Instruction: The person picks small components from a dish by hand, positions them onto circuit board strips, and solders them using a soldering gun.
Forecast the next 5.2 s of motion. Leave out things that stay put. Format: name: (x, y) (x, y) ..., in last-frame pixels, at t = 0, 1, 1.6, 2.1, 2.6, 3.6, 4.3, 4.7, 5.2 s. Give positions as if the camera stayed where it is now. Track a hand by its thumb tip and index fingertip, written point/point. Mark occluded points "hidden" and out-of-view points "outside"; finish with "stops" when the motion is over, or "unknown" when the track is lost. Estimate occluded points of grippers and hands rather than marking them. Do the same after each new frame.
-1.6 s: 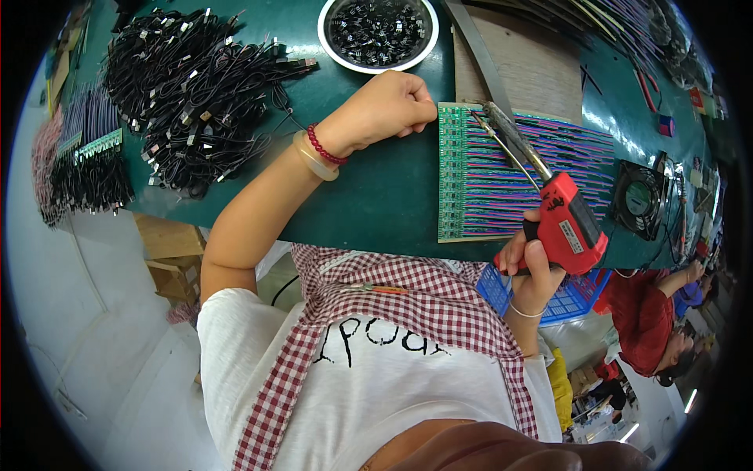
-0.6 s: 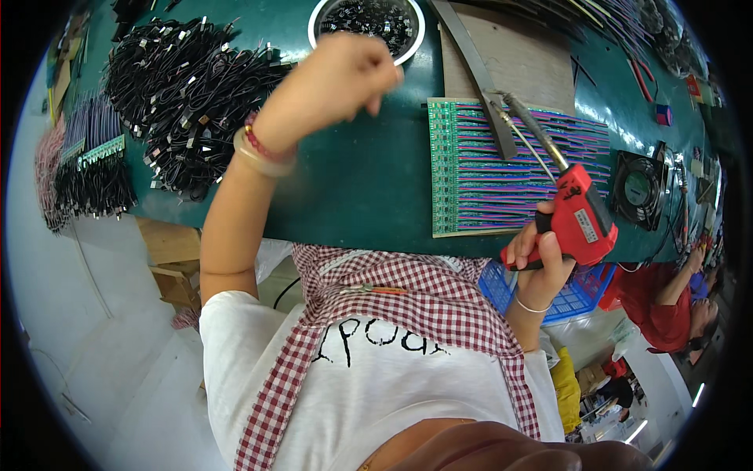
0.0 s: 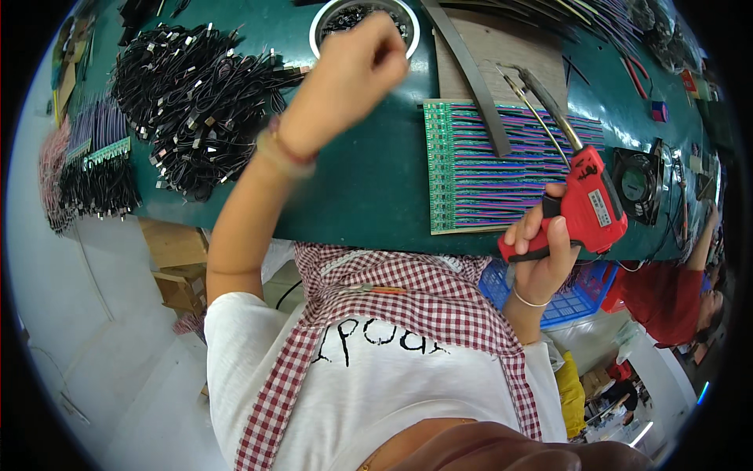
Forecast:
red soldering gun: (589, 195) (520, 191) (559, 192) (535, 211) (531, 209) (530, 212) (536, 208) (536, 210) (667, 299)
left hand: (400, 60)/(394, 58) (455, 224)/(452, 229) (424, 153)/(422, 158) (421, 119)/(413, 127) (422, 118)/(414, 126) (422, 118)/(413, 126) (424, 119)/(414, 125) (422, 118)/(413, 126) (404, 112)/(396, 122)
right hand: (563, 219)/(552, 186) (466, 226)/(489, 182) (502, 219)/(520, 180) (502, 233)/(508, 207) (498, 231)/(504, 211) (497, 234)/(501, 221) (502, 232)/(507, 206) (503, 233)/(508, 208) (646, 294)/(652, 267)

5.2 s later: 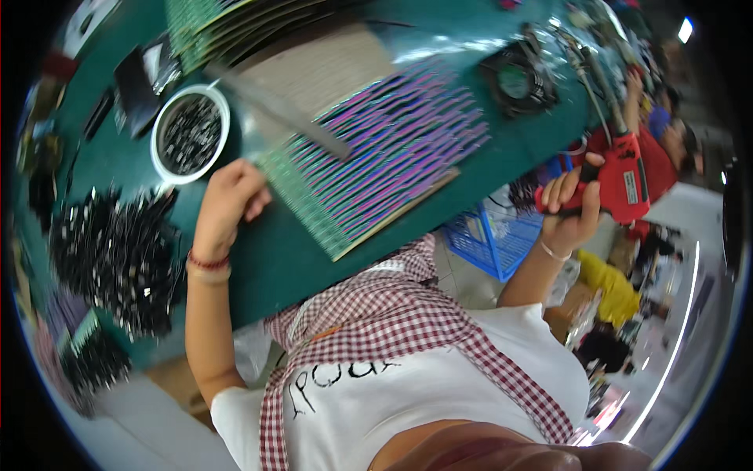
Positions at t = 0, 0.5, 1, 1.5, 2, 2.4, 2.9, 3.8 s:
red soldering gun: (622, 174) (589, 144) (614, 174) (620, 189) (419, 164) (405, 158) (382, 180) (424, 188)
left hand: (264, 173)/(262, 185) (183, 138)/(180, 136) (182, 126)/(177, 127) (188, 125)/(187, 126) (336, 220)/(334, 213) (353, 232)/(344, 225) (347, 242)/(343, 241) (278, 175)/(277, 185)
right hand: (594, 185)/(586, 154) (569, 141)/(568, 136) (594, 171)/(594, 159) (599, 190)/(596, 170) (371, 235)/(379, 179) (367, 222)/(369, 172) (361, 236)/(362, 218) (406, 228)/(400, 199)

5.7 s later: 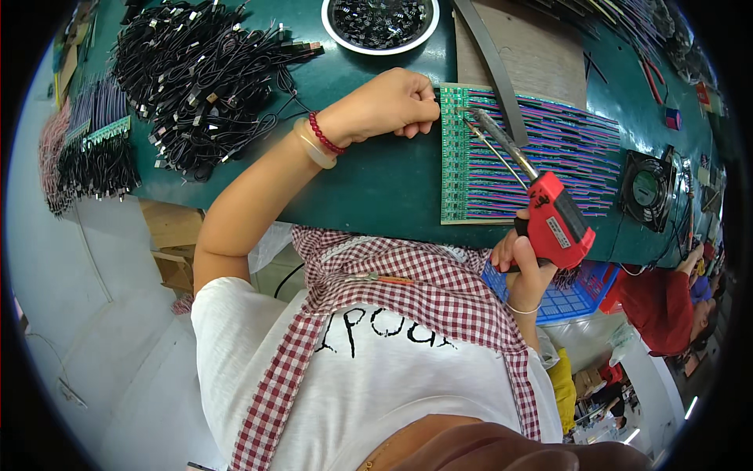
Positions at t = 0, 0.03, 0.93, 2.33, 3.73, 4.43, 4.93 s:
red soldering gun: (555, 215) (556, 216) (600, 218) (568, 186) (474, 188) (554, 218) (538, 219)
left hand: (437, 111)/(426, 115) (437, 110)/(425, 116) (393, 21)/(386, 16) (498, 212)/(506, 203) (440, 227)/(440, 219) (432, 129)/(427, 133) (438, 123)/(426, 125)
right hand: (522, 235)/(525, 208) (523, 236)/(526, 208) (564, 235)/(567, 204) (511, 214)/(535, 172) (464, 243)/(489, 188) (518, 240)/(525, 217) (509, 238)/(517, 217)

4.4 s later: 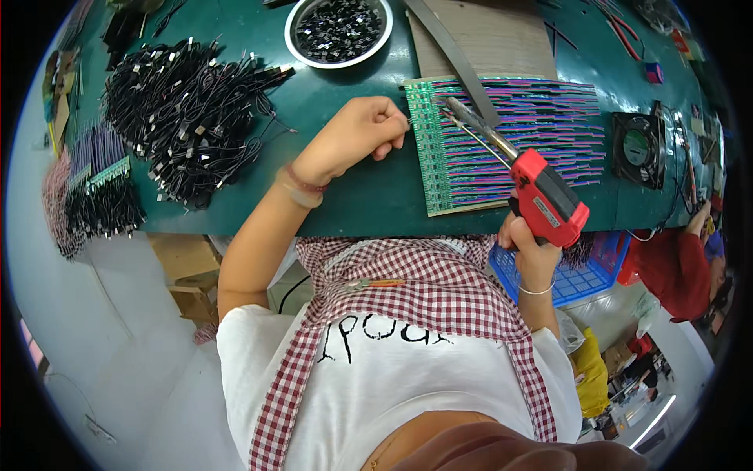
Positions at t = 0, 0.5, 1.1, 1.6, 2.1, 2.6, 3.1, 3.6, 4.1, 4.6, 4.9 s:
red soldering gun: (542, 193) (529, 198) (530, 203) (531, 204) (545, 208) (565, 199) (573, 195) (575, 192) (553, 169) (552, 178) (507, 182)
right hand: (510, 221)/(514, 198) (502, 221)/(508, 199) (500, 227)/(505, 211) (500, 228)/(505, 207) (511, 229)/(517, 201) (530, 223)/(532, 192) (540, 215)/(540, 185) (543, 214)/(541, 182) (500, 201)/(514, 161) (488, 209)/(511, 169) (464, 217)/(469, 209)

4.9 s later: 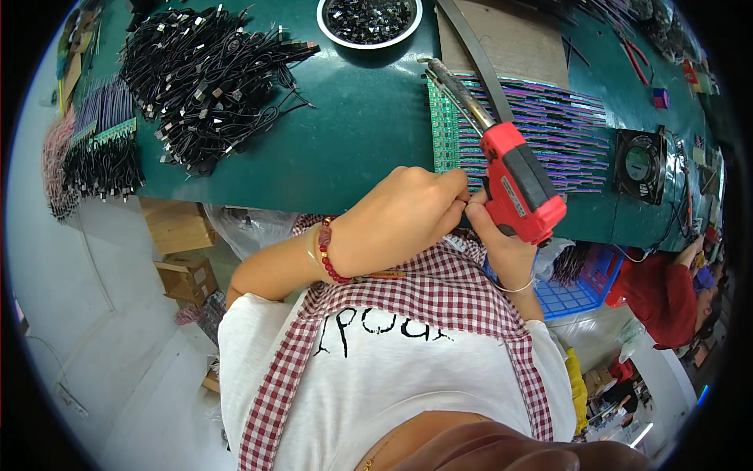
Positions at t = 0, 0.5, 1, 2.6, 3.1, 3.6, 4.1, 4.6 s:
red soldering gun: (515, 177) (551, 200) (536, 208) (533, 210) (544, 211) (567, 206) (579, 199) (587, 194)
left hand: (455, 202)/(454, 196) (424, 117)/(422, 124) (428, 115)/(419, 123) unknown
right hand: (471, 207)/(476, 200) (520, 218)/(524, 186) (507, 227)/(509, 201) (504, 229)/(507, 203) (512, 230)/(516, 201) (537, 224)/(536, 193) (550, 217)/(547, 185) (554, 210)/(552, 179)

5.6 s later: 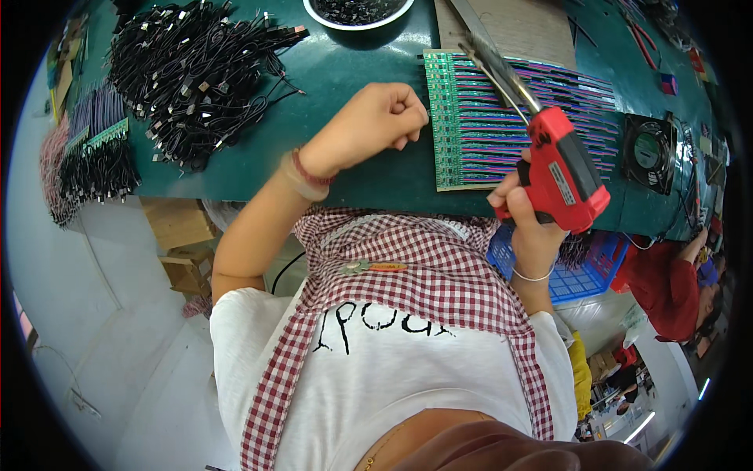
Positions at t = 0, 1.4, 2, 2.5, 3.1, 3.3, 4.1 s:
red soldering gun: (560, 164) (544, 202) (540, 206) (548, 205) (554, 203) (555, 204) (584, 199)
left hand: (424, 119)/(421, 125) (429, 110)/(417, 115) (429, 110)/(417, 115) (430, 109)/(417, 115) (429, 111)/(417, 115) (429, 111)/(417, 116) outside
right hand: (509, 188)/(523, 152) (511, 221)/(518, 194) (507, 225)/(510, 213) (512, 224)/(519, 197) (516, 221)/(523, 193) (518, 221)/(525, 193) (548, 212)/(551, 182)

